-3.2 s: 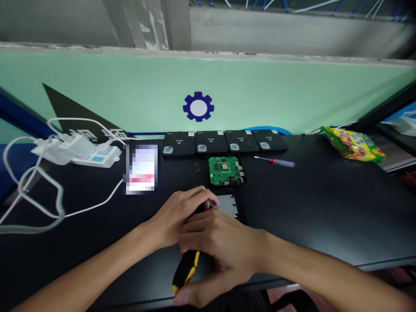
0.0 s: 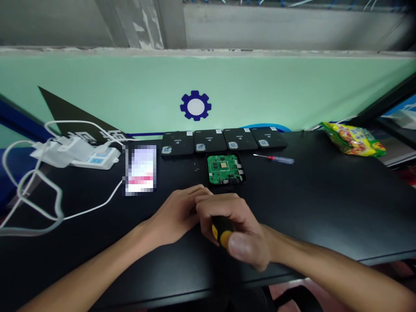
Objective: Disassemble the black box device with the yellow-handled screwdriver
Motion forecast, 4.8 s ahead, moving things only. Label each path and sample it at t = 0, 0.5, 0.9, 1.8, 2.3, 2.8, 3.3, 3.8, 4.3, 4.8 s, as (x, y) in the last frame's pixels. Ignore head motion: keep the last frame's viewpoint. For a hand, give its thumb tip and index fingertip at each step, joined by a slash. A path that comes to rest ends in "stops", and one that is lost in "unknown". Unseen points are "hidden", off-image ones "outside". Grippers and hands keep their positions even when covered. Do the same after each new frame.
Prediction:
yellow and black screwdriver: (220, 227) (247, 177) (246, 172) (259, 159) (242, 172) (238, 176) (238, 177) (237, 177) (244, 175) (246, 171)
left hand: (207, 210)/(213, 212) (215, 216)/(215, 204) (217, 222)/(218, 199) (211, 219)/(212, 194) (211, 219)/(212, 197) (210, 219)/(212, 198) (210, 218)/(212, 199) (211, 218)/(213, 199) (212, 218)/(213, 200) (214, 215)/(218, 205)
right hand: (218, 255)/(220, 244) (283, 143)/(250, 192) (288, 132)/(251, 182) (288, 118)/(270, 163) (253, 134)/(247, 185) (239, 146)/(239, 187) (237, 152)/(240, 181) (240, 154)/(242, 179) (251, 143)/(240, 174) (253, 137)/(256, 170)

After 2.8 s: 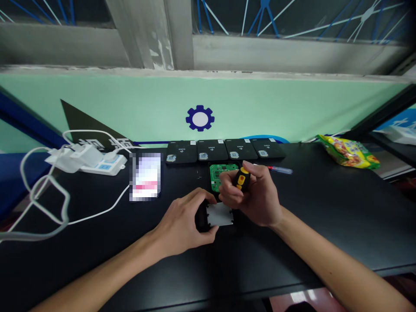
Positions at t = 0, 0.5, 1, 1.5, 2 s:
yellow and black screwdriver: (240, 185) (242, 186) (240, 186) (247, 184) (248, 181)
left hand: (213, 226)/(215, 205) (213, 226)/(215, 206) (214, 225)/(216, 206) (215, 225)/(216, 207) (217, 223)/(220, 213)
right hand: (242, 158)/(241, 195) (240, 163)/(243, 189) (243, 166)/(245, 188) (253, 156)/(243, 183) (254, 150)/(257, 180)

